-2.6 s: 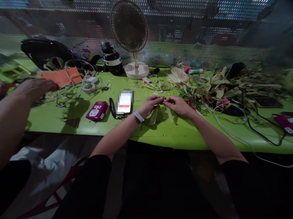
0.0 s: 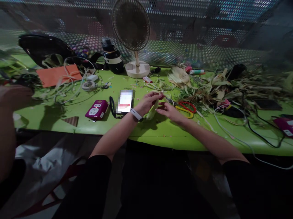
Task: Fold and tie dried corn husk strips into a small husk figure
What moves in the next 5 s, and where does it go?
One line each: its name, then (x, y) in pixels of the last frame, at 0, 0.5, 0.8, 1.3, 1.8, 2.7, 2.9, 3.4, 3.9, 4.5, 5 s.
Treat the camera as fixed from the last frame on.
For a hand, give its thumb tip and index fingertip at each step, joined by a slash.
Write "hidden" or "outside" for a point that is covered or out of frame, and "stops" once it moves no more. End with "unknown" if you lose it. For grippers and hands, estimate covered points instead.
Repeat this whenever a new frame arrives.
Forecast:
knotted pale corn husk piece: (159, 99) (164, 97) (164, 97) (165, 98) (165, 100) (162, 98) (162, 98) (164, 103) (166, 98) (166, 101) (163, 105)
left hand: (163, 95)/(159, 96) (163, 96)/(161, 96) (163, 97)/(163, 97) (165, 100)/(164, 99) (162, 101)/(163, 98) (163, 97)/(161, 97) (163, 97)/(161, 97) (165, 99)/(161, 100) (166, 99)/(163, 99) (164, 103)/(161, 104) (165, 105)/(162, 105)
right hand: (155, 110)/(155, 106) (164, 99)/(165, 103) (165, 98)/(165, 100) (165, 99)/(166, 100) (165, 99)/(168, 100) (172, 91)/(175, 94) (171, 98)/(168, 93) (163, 107)/(160, 106) (165, 100)/(164, 100) (164, 102)/(166, 103) (161, 111)/(159, 111)

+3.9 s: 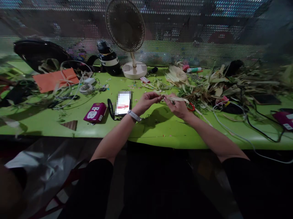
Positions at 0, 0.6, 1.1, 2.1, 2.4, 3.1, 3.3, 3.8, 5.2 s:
knotted pale corn husk piece: (164, 98) (164, 100) (162, 104) (164, 102) (164, 102) (166, 101) (166, 101) (165, 103) (163, 99)
left hand: (164, 99)/(161, 99) (162, 103)/(159, 103) (163, 104)/(160, 105) (164, 108)/(163, 106) (164, 108)/(163, 106) (167, 105)/(162, 106) (167, 105)/(163, 104) (166, 104)/(161, 104) (163, 100)/(159, 98)
right hand: (163, 100)/(162, 100) (162, 101)/(164, 103) (159, 111)/(158, 111) (164, 99)/(163, 102) (165, 99)/(163, 101) (164, 95)/(166, 101) stops

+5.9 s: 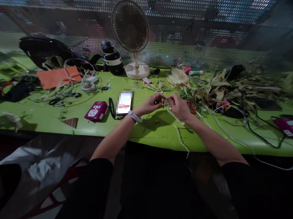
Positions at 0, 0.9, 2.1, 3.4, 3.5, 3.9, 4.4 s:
knotted pale corn husk piece: (165, 102) (162, 95) (164, 94) (166, 99) (165, 97) (165, 97) (165, 100)
left hand: (166, 106)/(165, 101) (161, 97)/(156, 96) (163, 99)/(160, 98) (165, 102)/(162, 99) (163, 99)/(162, 96) (165, 97)/(161, 98) (166, 98)/(162, 99)
right hand: (167, 98)/(167, 100) (171, 96)/(172, 92) (178, 87)/(179, 87) (168, 97)/(168, 99) (168, 96)/(168, 99) (166, 100)/(169, 95) (164, 103)/(165, 100)

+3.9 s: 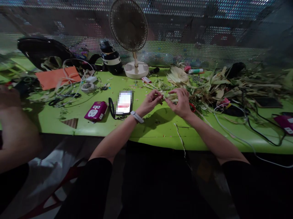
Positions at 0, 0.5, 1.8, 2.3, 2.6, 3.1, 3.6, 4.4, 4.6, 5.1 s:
knotted pale corn husk piece: (164, 96) (165, 99) (163, 102) (165, 102) (165, 102) (165, 104) (163, 100) (165, 103) (165, 102) (165, 105)
left hand: (165, 96)/(161, 97) (166, 98)/(162, 99) (166, 97)/(161, 103) (167, 97)/(161, 103) (167, 99)/(163, 103) (167, 103)/(164, 104) (163, 99)/(164, 98) (165, 101)/(165, 103) (165, 107)/(166, 101) (166, 114)/(165, 105)
right hand: (166, 99)/(168, 94) (164, 102)/(165, 99) (165, 103)/(164, 101) (167, 101)/(167, 100) (165, 102)/(167, 101) (165, 102)/(167, 102) (168, 101)/(168, 102) (167, 105)/(168, 106) (166, 104)/(169, 104) (165, 101)/(168, 103)

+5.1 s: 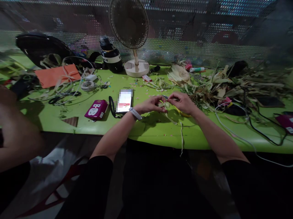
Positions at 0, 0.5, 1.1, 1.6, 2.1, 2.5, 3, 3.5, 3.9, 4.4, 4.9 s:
knotted pale corn husk piece: (166, 103) (164, 95) (164, 94) (165, 97) (167, 97) (166, 98) (170, 98) (169, 98) (165, 97) (168, 103) (167, 96)
left hand: (166, 112)/(165, 104) (165, 96)/(163, 96) (166, 97)/(160, 93) (167, 100)/(165, 94) (166, 100)/(165, 97) (167, 98)/(164, 100) (167, 98)/(167, 99) (169, 101)/(167, 94) (169, 101)/(167, 96) (168, 100)/(169, 101) (164, 93)/(164, 95)
right hand: (166, 100)/(169, 102) (168, 98)/(170, 99) (165, 101)/(166, 102) (166, 97)/(169, 98) (168, 94)/(171, 96) (171, 90)/(174, 92) (171, 89)/(171, 94) (168, 92)/(170, 98) (168, 94)/(171, 97) (169, 94)/(171, 97) (171, 92)/(173, 97)

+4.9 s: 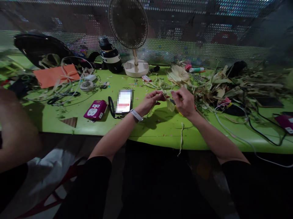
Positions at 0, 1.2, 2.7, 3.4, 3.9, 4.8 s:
left hand: (164, 94)/(163, 95) (168, 100)/(167, 97) (167, 99)/(167, 100) (168, 98)/(161, 103) (166, 99)/(165, 102) (166, 101)/(165, 103)
right hand: (171, 93)/(173, 97) (171, 92)/(170, 96) (172, 94)/(170, 92) (167, 102)/(167, 104) (168, 99)/(169, 102) (168, 101)/(166, 102)

